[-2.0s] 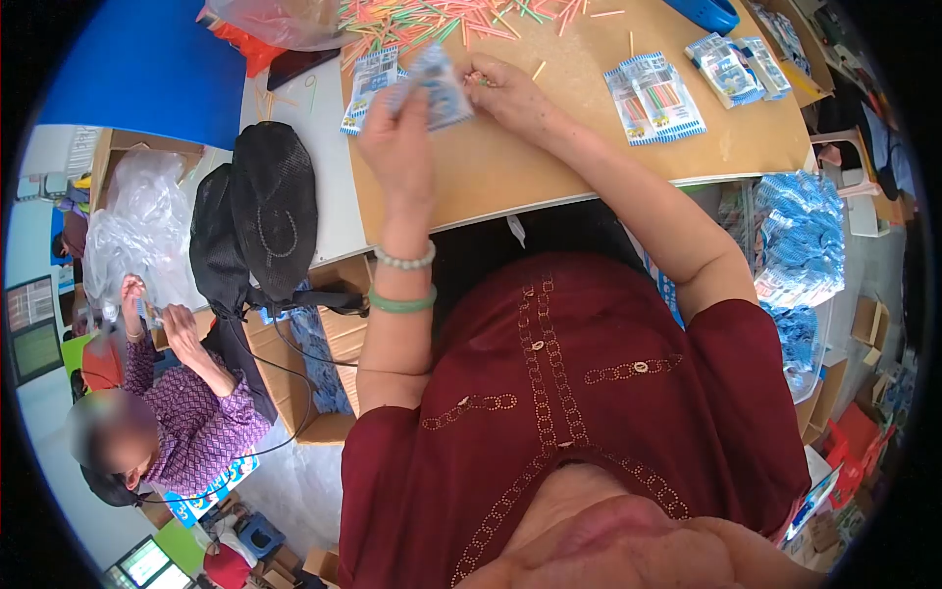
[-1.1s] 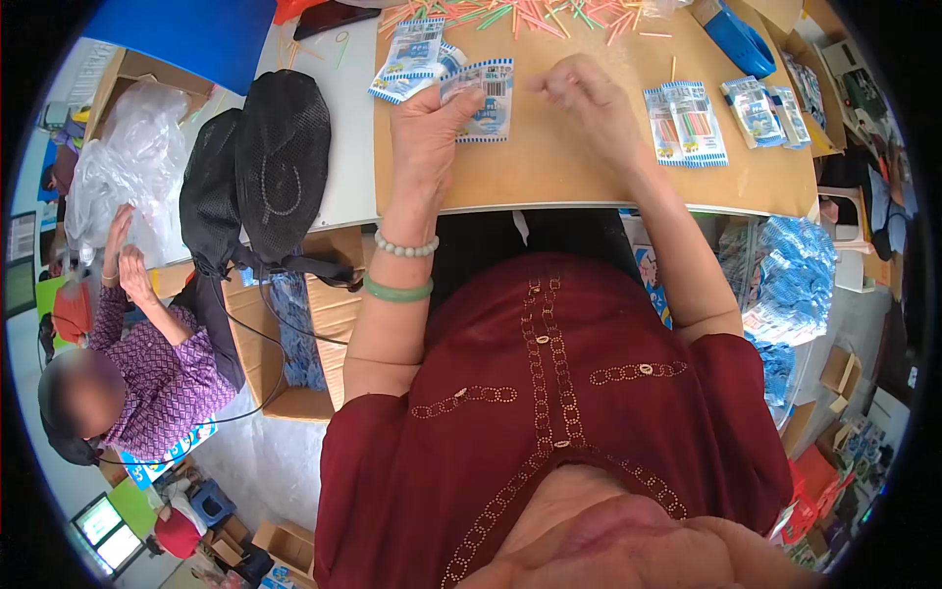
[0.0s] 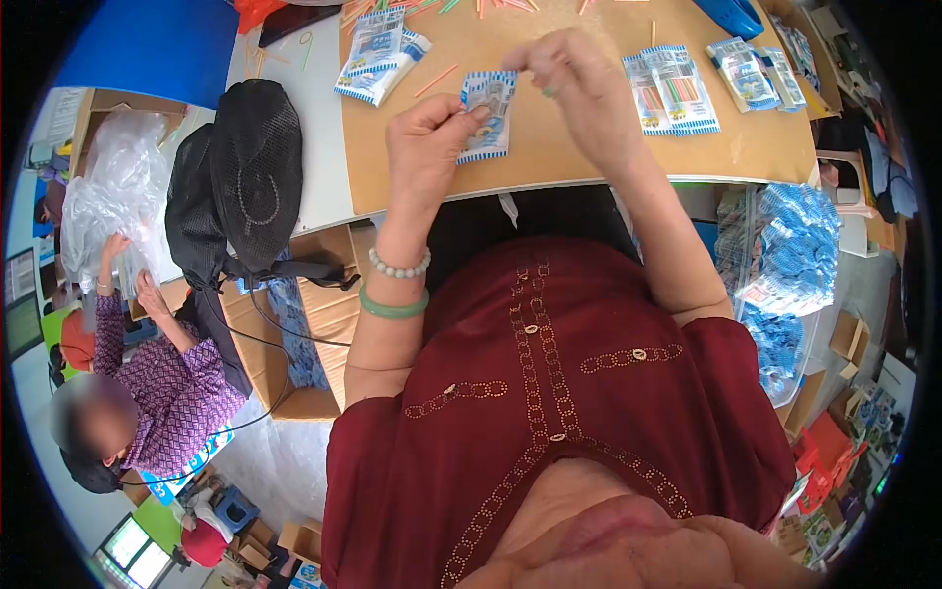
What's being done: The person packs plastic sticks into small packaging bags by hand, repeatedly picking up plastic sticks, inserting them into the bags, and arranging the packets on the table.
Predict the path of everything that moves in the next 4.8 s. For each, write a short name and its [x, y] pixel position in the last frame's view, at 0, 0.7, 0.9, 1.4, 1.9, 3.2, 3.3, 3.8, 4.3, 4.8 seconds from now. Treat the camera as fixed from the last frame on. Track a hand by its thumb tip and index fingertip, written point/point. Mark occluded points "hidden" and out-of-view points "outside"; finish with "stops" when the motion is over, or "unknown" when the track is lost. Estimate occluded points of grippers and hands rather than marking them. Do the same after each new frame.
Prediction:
blue and white packaging bag: [487, 113] [526, 135] [524, 135] [533, 135] [510, 104] [642, 95] stops
bunch of colored plastic sticks: [548, 88] [555, 70] [561, 83] [532, 106] [515, 107] [638, 97] [646, 97] stops
left hand: [484, 116]/[483, 123] [529, 125]/[530, 117] [527, 125]/[527, 114] [533, 119]/[538, 113] [499, 102]/[509, 87] [362, 78]/[352, 69] [361, 83]/[350, 75] [375, 105]/[370, 97] stops
right hand: [543, 59]/[542, 61] [590, 51]/[571, 51] [606, 67]/[584, 62] [516, 102]/[506, 104] [529, 105]/[520, 82] [590, 28]/[588, 9] [588, 5]/outside outside outside outside

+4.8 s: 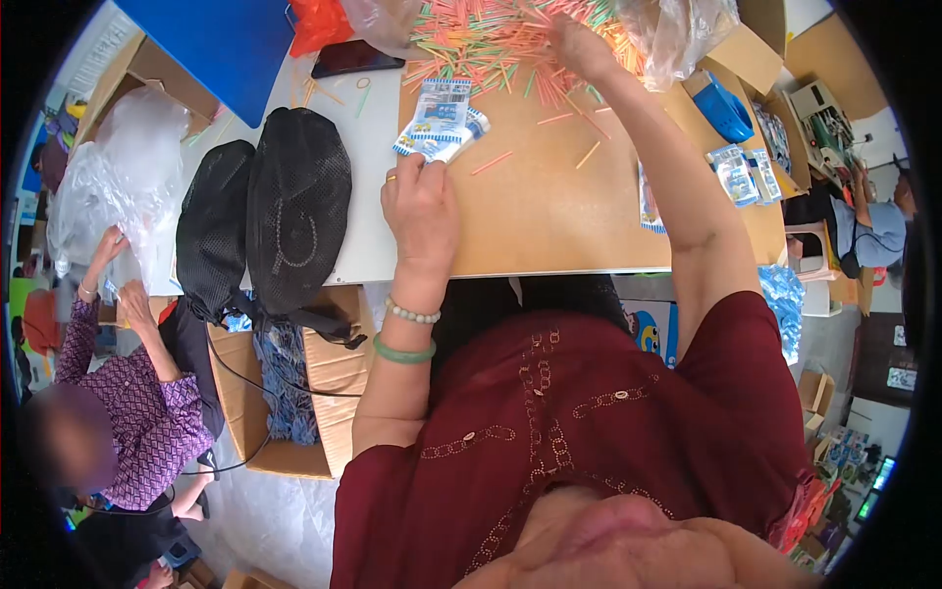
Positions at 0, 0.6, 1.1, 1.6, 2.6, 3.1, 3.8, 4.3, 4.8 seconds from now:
blue and white packaging bag: [442, 109] [442, 109] [442, 109] [442, 109] [445, 106] [433, 93] [514, 180] [541, 199] [561, 219]
bunch of mostly pink plastic sticks: [559, 32] [539, 138] hidden hidden [551, 154] [546, 160] [558, 187] [602, 156] [596, 169]
left hand: [444, 176]/[442, 170] [555, 112]/[547, 87] [580, 143]/[587, 126] [586, 156]/[591, 136] [440, 116]/[408, 106] [430, 112]/[411, 105] [531, 168]/[526, 180] [551, 193]/[535, 200] [581, 218]/[568, 222]
right hand: [545, 37]/[550, 29] [531, 162]/[523, 157] [526, 169]/[522, 157] [538, 159]/[537, 148] [550, 159]/[547, 157] [546, 167]/[542, 165] [557, 163]/[551, 171] [654, 141]/[632, 144] [659, 162]/[636, 161]

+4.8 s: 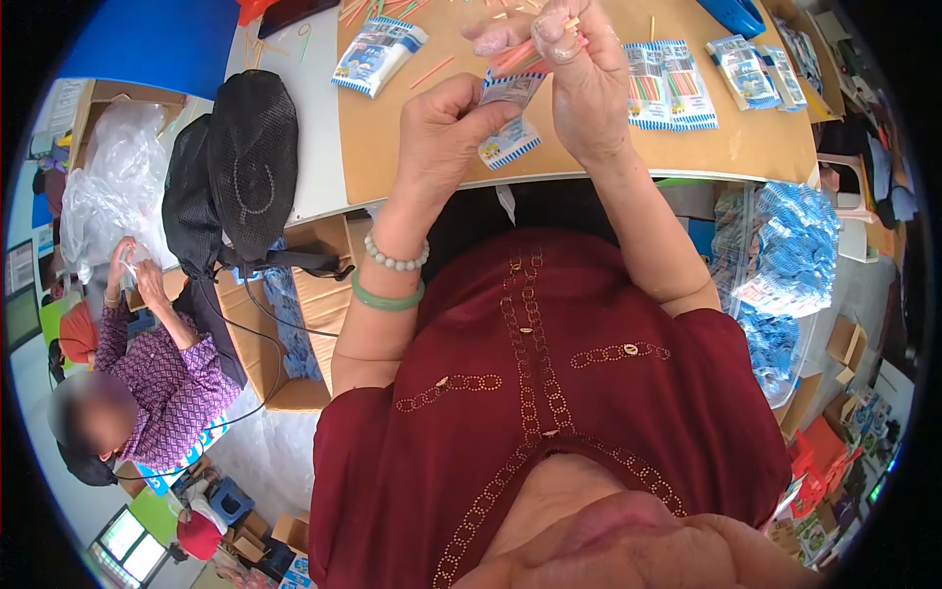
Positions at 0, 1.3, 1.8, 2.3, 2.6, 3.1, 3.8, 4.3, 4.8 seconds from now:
blue and white packaging bag: [509, 118] [475, 94] [494, 98] [634, 87] stops
bunch of mostly pink plastic sticks: [527, 53] [473, 109] [545, 98] [608, 94] [639, 94] stops
left hand: [513, 110]/[498, 118] [458, 93]/[474, 77] [507, 91]/[513, 81] [476, 108]/[474, 103] [455, 105]/[449, 99] [473, 72]/[461, 53] [446, 99]/[442, 84] [448, 101]/[444, 87] [449, 104]/[448, 92]
right hand: [559, 13]/[540, 23] [497, 97]/[488, 88] [508, 116]/[501, 109] [626, 69]/[643, 60] [516, 70]/[526, 64] outside outside outside outside

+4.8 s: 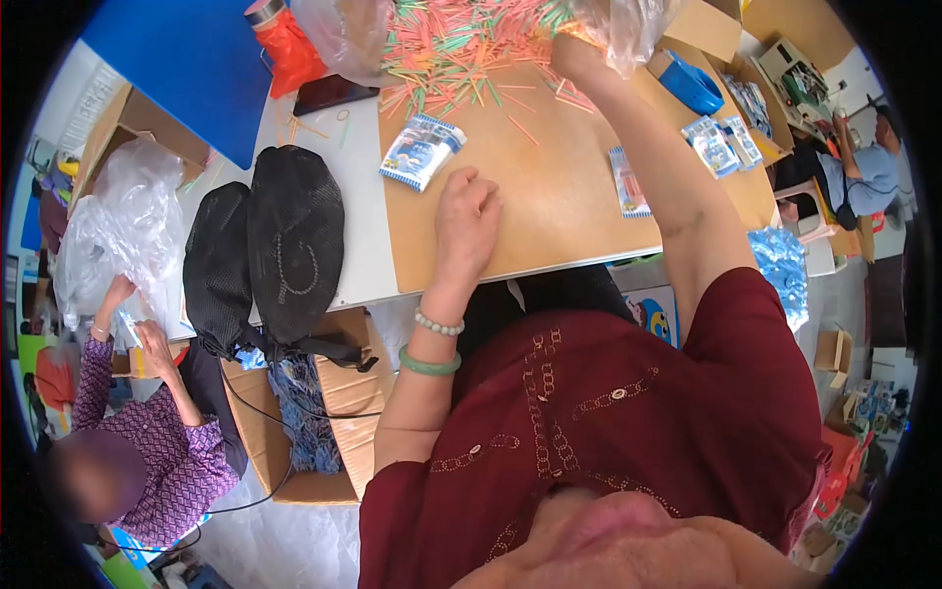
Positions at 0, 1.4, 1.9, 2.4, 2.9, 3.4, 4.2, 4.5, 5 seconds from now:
blue and white packaging bag: [421, 150] [421, 150] [421, 150] [428, 148] [429, 104] [500, 173] [529, 203] [525, 206] [541, 193]
bunch of pink and orange plastic sticks: hidden [532, 147] [545, 152] [574, 149] [546, 142] [583, 164] hidden hidden hidden
left hand: [494, 203]/[492, 191] [518, 111]/[511, 113] [466, 137]/[440, 119] [417, 138]/[391, 137] [422, 111]/[422, 101] [506, 168]/[507, 152] [536, 185]/[535, 187] [527, 204]/[524, 203] [535, 204]/[531, 205]
right hand: [555, 59]/[557, 55] [520, 157]/[515, 149] [537, 135]/[535, 132] [581, 125]/[571, 129] [548, 130]/[542, 130] [568, 130]/[562, 136] [554, 195]/[545, 197] [555, 205]/[551, 210] [554, 199]/[549, 201]

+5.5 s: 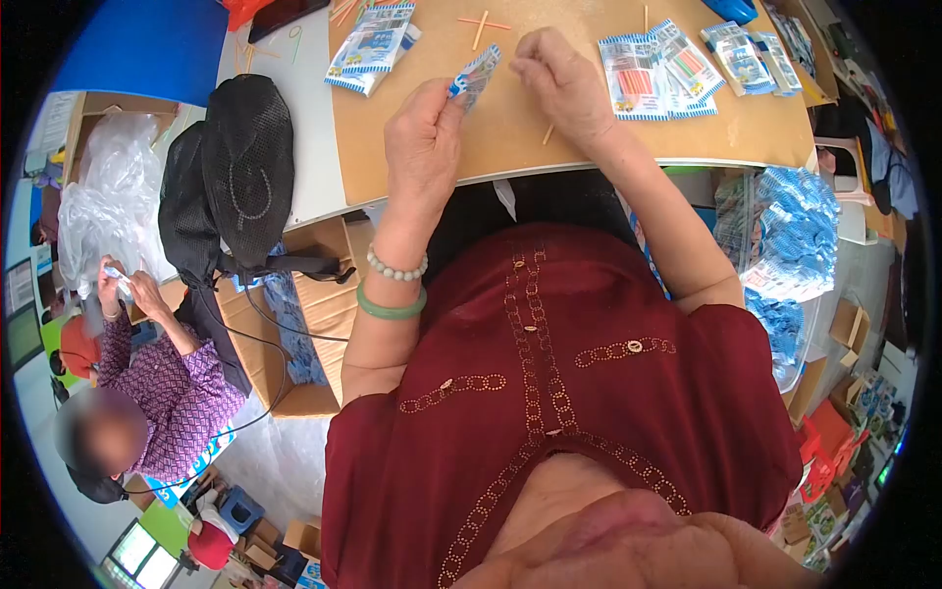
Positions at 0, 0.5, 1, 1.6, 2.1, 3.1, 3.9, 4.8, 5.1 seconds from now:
blue and white packaging bag: [474, 77] [494, 81] [520, 115] [535, 113] [526, 102] [491, 107] [496, 68] [660, 48] [683, 57]
bunch of pink and orange plastic sticks: [527, 74] [563, 32] [536, 63] [557, 73] [539, 80] [501, 118] [505, 81] [660, 56] [680, 63]
left hand: [467, 94]/[462, 89] [480, 98]/[475, 100] [514, 114]/[513, 124] [523, 118]/[522, 126] [513, 107]/[518, 98] [473, 90]/[496, 81] [476, 69]/[478, 64] [544, 94]/[535, 75] [586, 147]/[585, 116]
right hand: [521, 57]/[523, 52] outside outside/[540, 7] [593, 10]/[579, 13] [555, 29]/[538, 53] [509, 55]/[490, 51] [508, 86]/[495, 67] [675, 61]/[672, 58] [695, 64]/[700, 58]

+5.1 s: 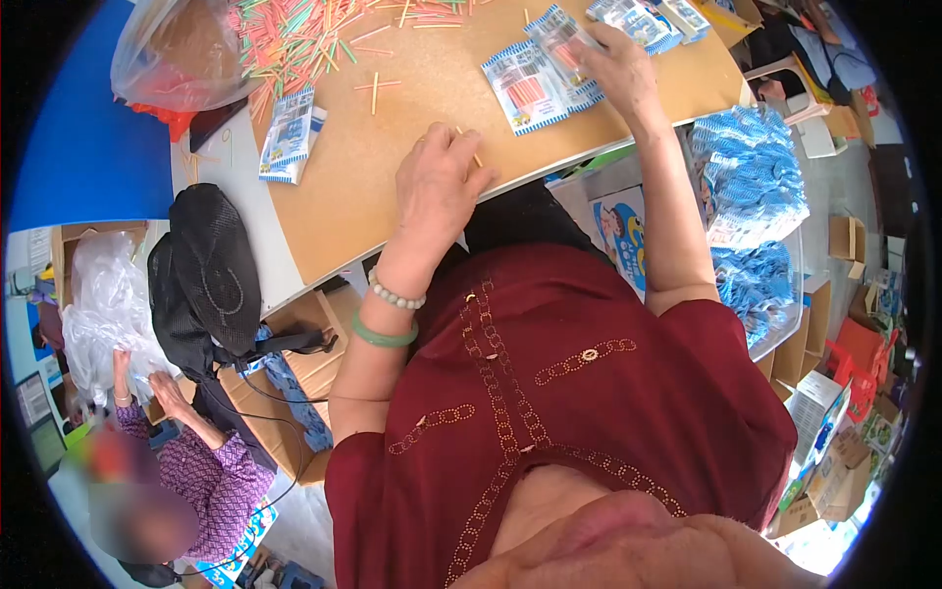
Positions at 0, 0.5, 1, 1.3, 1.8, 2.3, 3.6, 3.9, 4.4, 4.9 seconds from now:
blue and white packaging bag: [567, 47] [564, 81] stops
bunch of pink and orange plastic sticks: [570, 53] [572, 79] [572, 79] [572, 79] [572, 79] [572, 79] hidden hidden hidden hidden
left hand: [490, 174]/[479, 146] [429, 148]/[420, 132] [377, 166]/[374, 160] [375, 177]/[372, 172] [377, 177]/[374, 174] [374, 178]/[373, 178] stops
right hand: [578, 49]/[585, 40] [501, 129]/[506, 125] [365, 71]/[355, 64] [428, 17]/outside [430, 1]/outside [431, 12]/outside [387, 30]/[396, 13] [389, 15]/[391, 7] [363, 21]/[358, 8] [359, 42]/[343, 39]

